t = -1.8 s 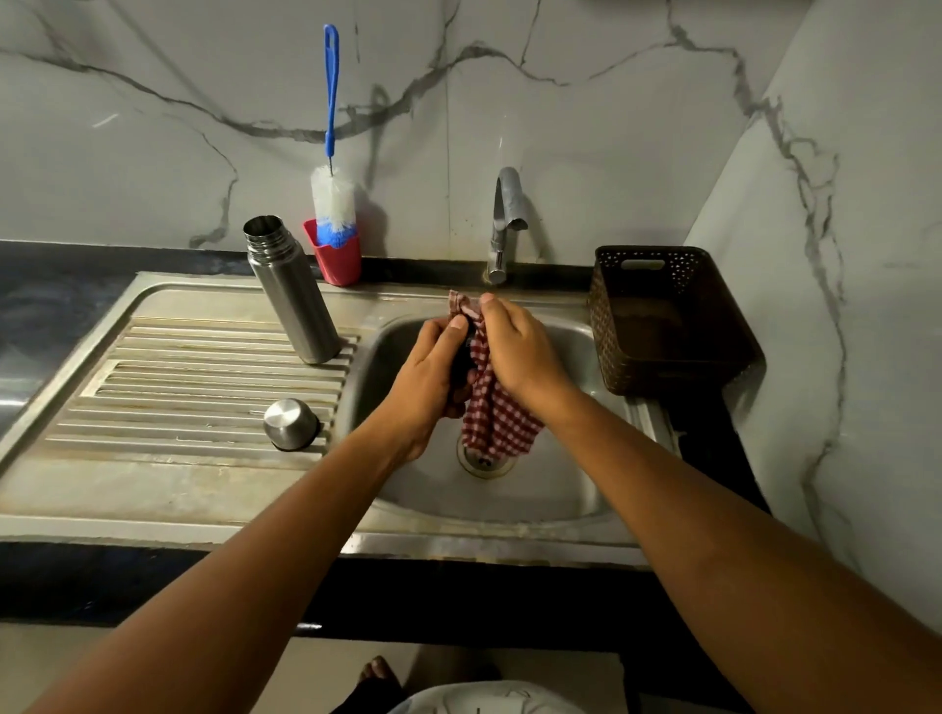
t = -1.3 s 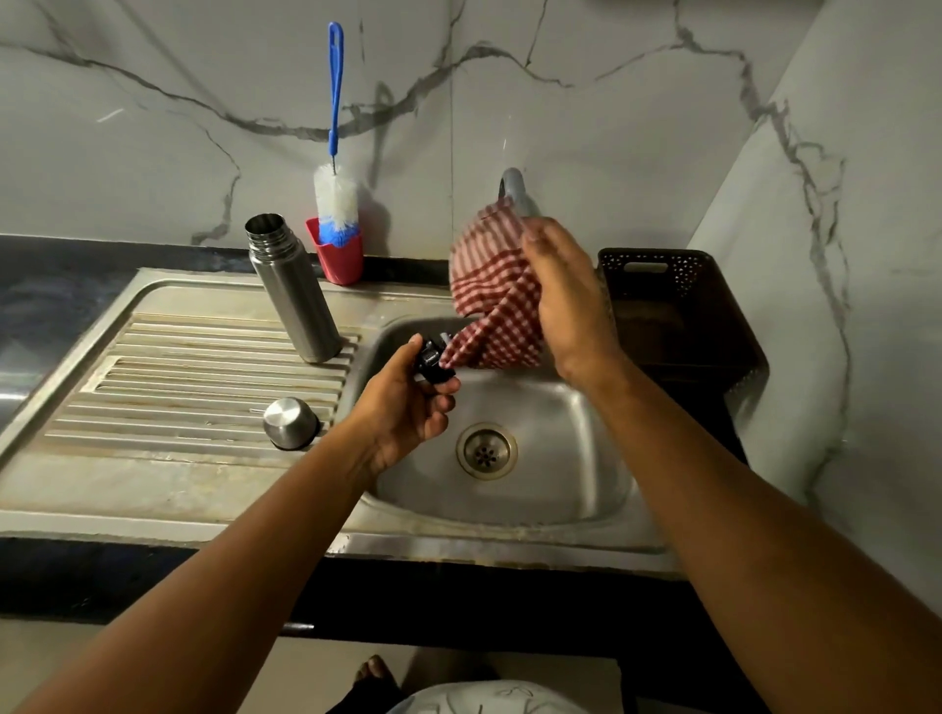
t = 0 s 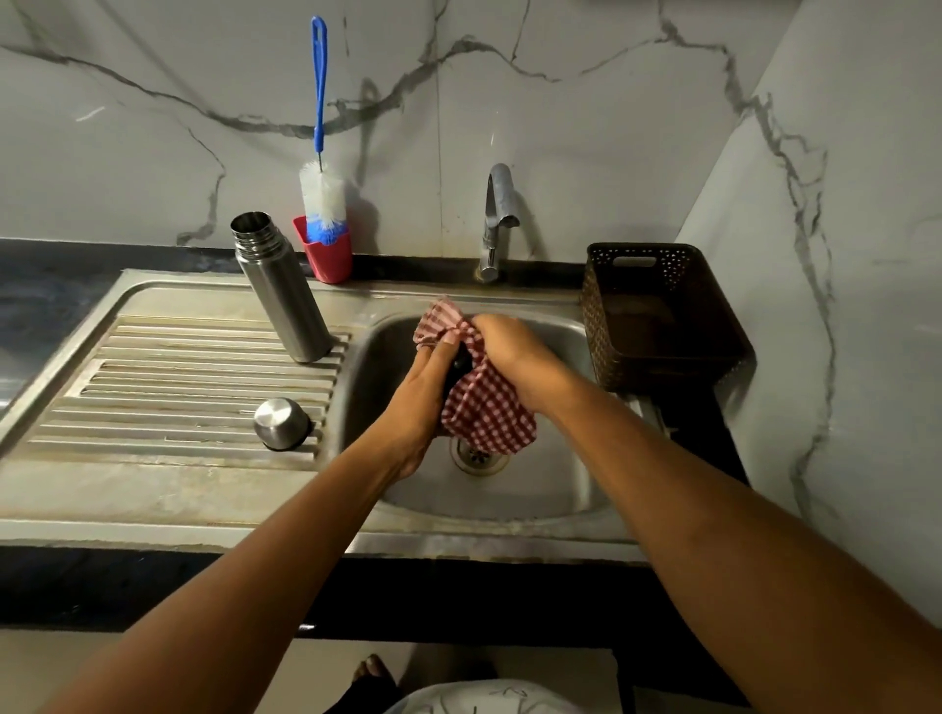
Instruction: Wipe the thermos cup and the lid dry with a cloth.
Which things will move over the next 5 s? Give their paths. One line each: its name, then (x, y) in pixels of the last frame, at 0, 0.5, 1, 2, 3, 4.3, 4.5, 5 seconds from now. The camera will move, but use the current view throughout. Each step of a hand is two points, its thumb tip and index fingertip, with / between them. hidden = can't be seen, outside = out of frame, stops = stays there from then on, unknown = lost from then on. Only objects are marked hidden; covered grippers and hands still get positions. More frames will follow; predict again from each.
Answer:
red and white checkered cloth: (480, 392) (495, 338) (472, 408) (493, 274) (454, 357) (455, 369) (465, 373) (463, 366)
black thermos stopper lid: (458, 367) (418, 357) (420, 365) (423, 380) (453, 386) (431, 394) (427, 396) (427, 350)
left hand: (455, 335)/(461, 331) (428, 326)/(430, 327) (431, 347)/(459, 348) (407, 355)/(434, 394) (444, 342)/(458, 355) (432, 326)/(445, 338) (426, 339)/(433, 332) (451, 360)/(450, 316)
right hand: (473, 318)/(452, 343) (510, 276)/(483, 291) (472, 320)/(450, 341) (529, 248)/(522, 234) (465, 324)/(450, 329) (459, 317)/(447, 324) (470, 323)/(445, 346) (460, 320)/(451, 311)

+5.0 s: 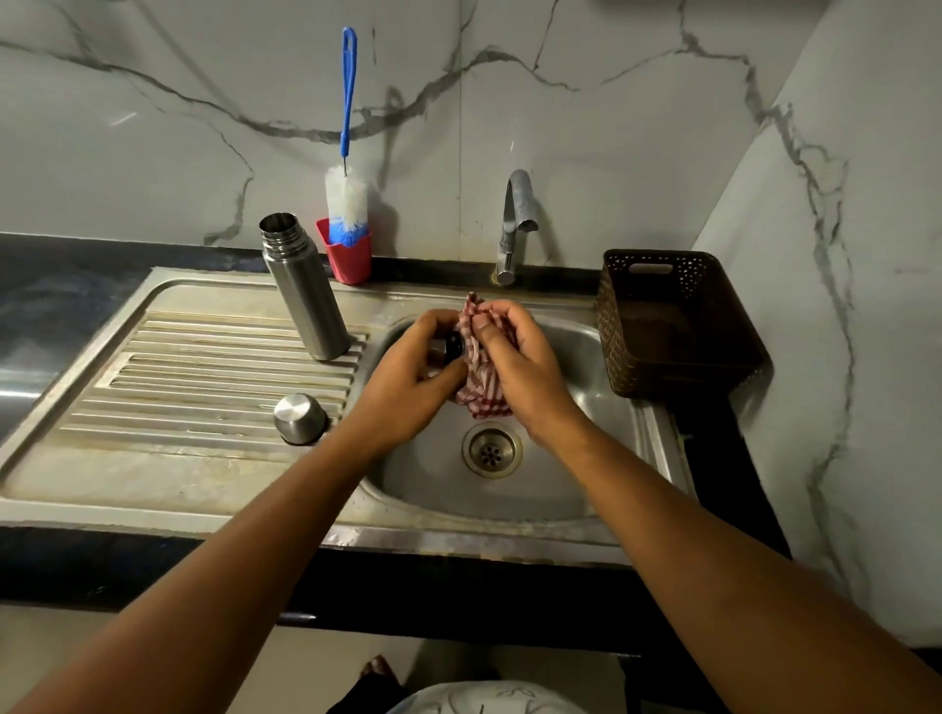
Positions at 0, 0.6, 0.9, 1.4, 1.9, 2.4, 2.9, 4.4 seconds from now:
red and white checkered cloth: (480, 365) (473, 368) (482, 398) (458, 356) (435, 390) (408, 388) (400, 389) (653, 297)
black thermos stopper lid: (446, 349) (447, 374) (447, 386) (448, 404) (427, 380) (367, 355) (314, 359) (316, 373)
left hand: (468, 359)/(469, 317) (456, 325)/(480, 323) (449, 343)/(446, 344) (438, 348)/(460, 367) (421, 343)/(451, 369) (365, 356)/(350, 338) (310, 376)/(296, 357) (631, 294)/(631, 279)
right hand: (478, 320)/(470, 312) (481, 313)/(476, 312) (484, 334)/(473, 368) (449, 345)/(464, 340) (431, 336)/(419, 335) (409, 350)/(384, 368) (411, 353)/(380, 370) (673, 276)/(693, 277)

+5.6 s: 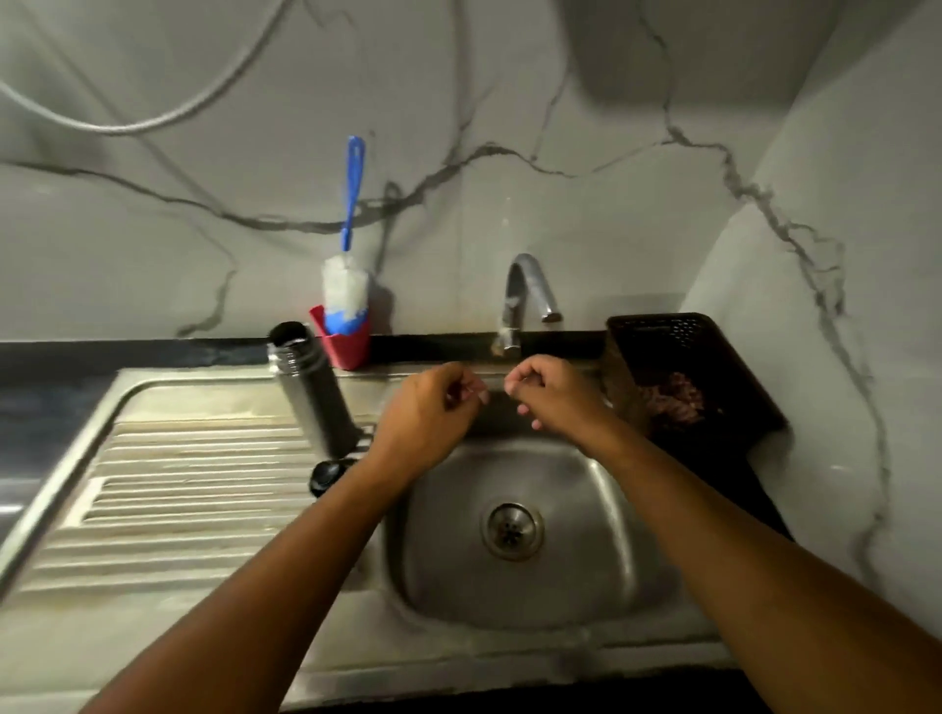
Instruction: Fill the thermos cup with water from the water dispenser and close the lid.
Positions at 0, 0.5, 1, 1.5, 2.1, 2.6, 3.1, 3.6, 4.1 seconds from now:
stainless steel thermos bottle: (312, 392) (313, 392) (376, 330) (677, 25) outside outside outside outside outside
left hand: (481, 395)/(482, 395) (307, 391)/(277, 362) (382, 290)/(348, 281) outside unknown
right hand: (510, 386)/(508, 388) (304, 409)/(315, 354) (356, 311)/(375, 273) outside outside outside outside outside outside

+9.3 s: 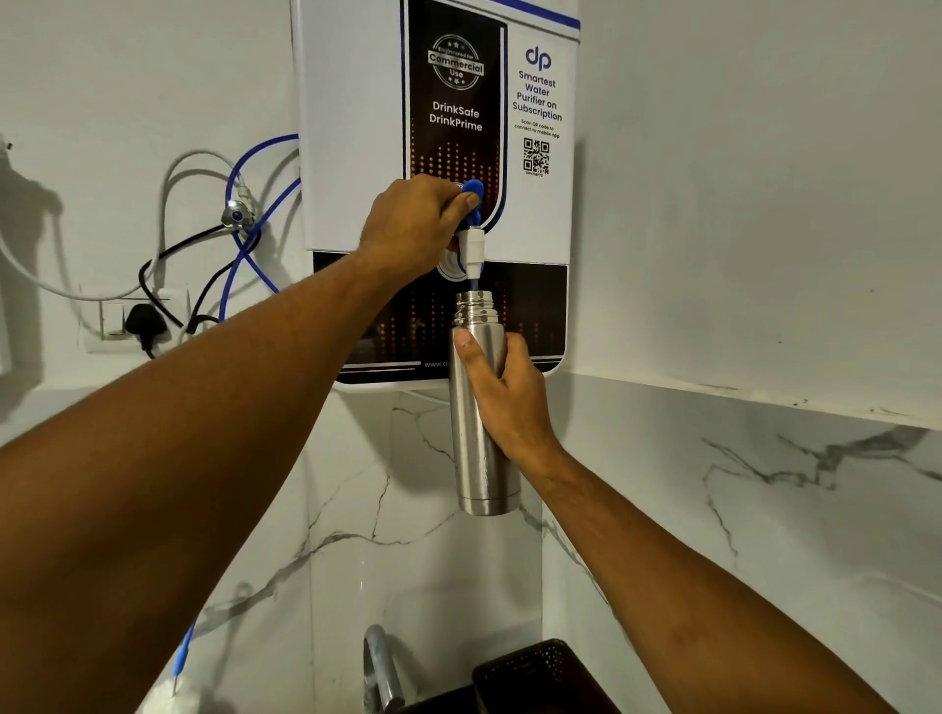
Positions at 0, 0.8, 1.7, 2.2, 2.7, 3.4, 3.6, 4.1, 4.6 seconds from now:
stainless steel thermos bottle: (483, 405) (484, 404) (304, 698) outside outside outside outside outside outside
left hand: (469, 190)/(467, 215) (469, 196)/(464, 216) outside/(308, 629) outside outside outside outside outside outside
right hand: (468, 335)/(479, 338) (467, 336)/(477, 339) (271, 643)/(307, 598) outside outside outside outside/(295, 712) outside outside

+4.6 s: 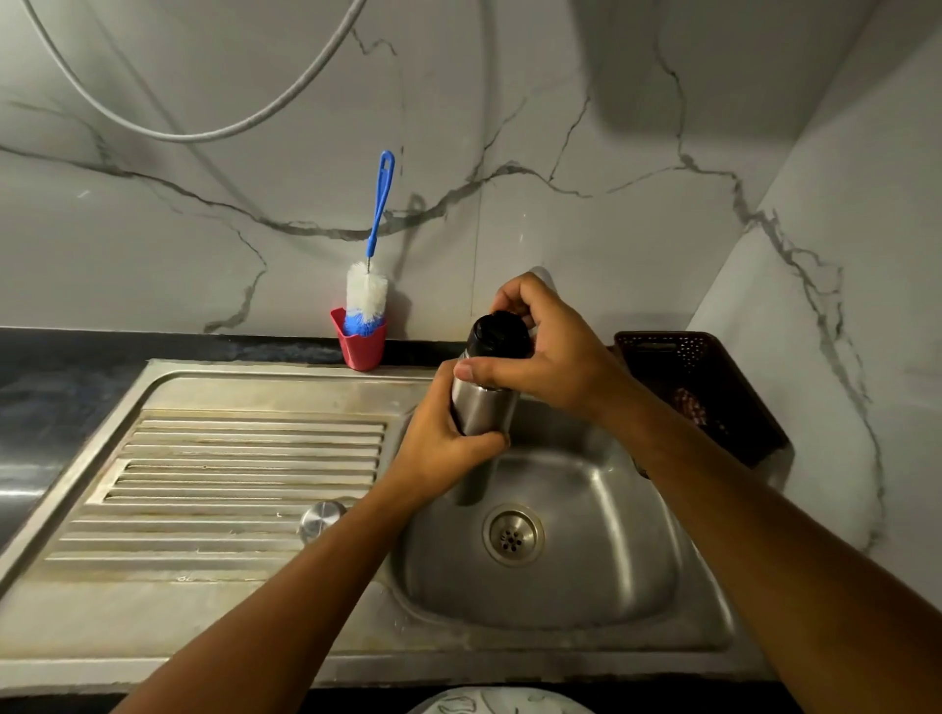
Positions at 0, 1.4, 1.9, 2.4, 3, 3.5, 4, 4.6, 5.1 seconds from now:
stainless steel thermos bottle: (483, 417) (481, 438) (485, 436) (483, 428) (488, 438) (499, 435) (493, 422) (488, 425) (486, 425)
left hand: (507, 435)/(486, 367) (511, 450)/(499, 382) (518, 448)/(501, 384) (517, 440)/(498, 371) (520, 449)/(505, 384) (535, 448)/(515, 382) (536, 426)/(509, 359) (526, 432)/(508, 369) (524, 435)/(507, 364)
right hand: (461, 370)/(490, 316) (480, 386)/(472, 325) (477, 375)/(496, 329) (493, 367)/(489, 314) (498, 371)/(482, 315) (467, 371)/(499, 311) (459, 330)/(495, 321) (446, 340)/(488, 306) (447, 343)/(488, 325)

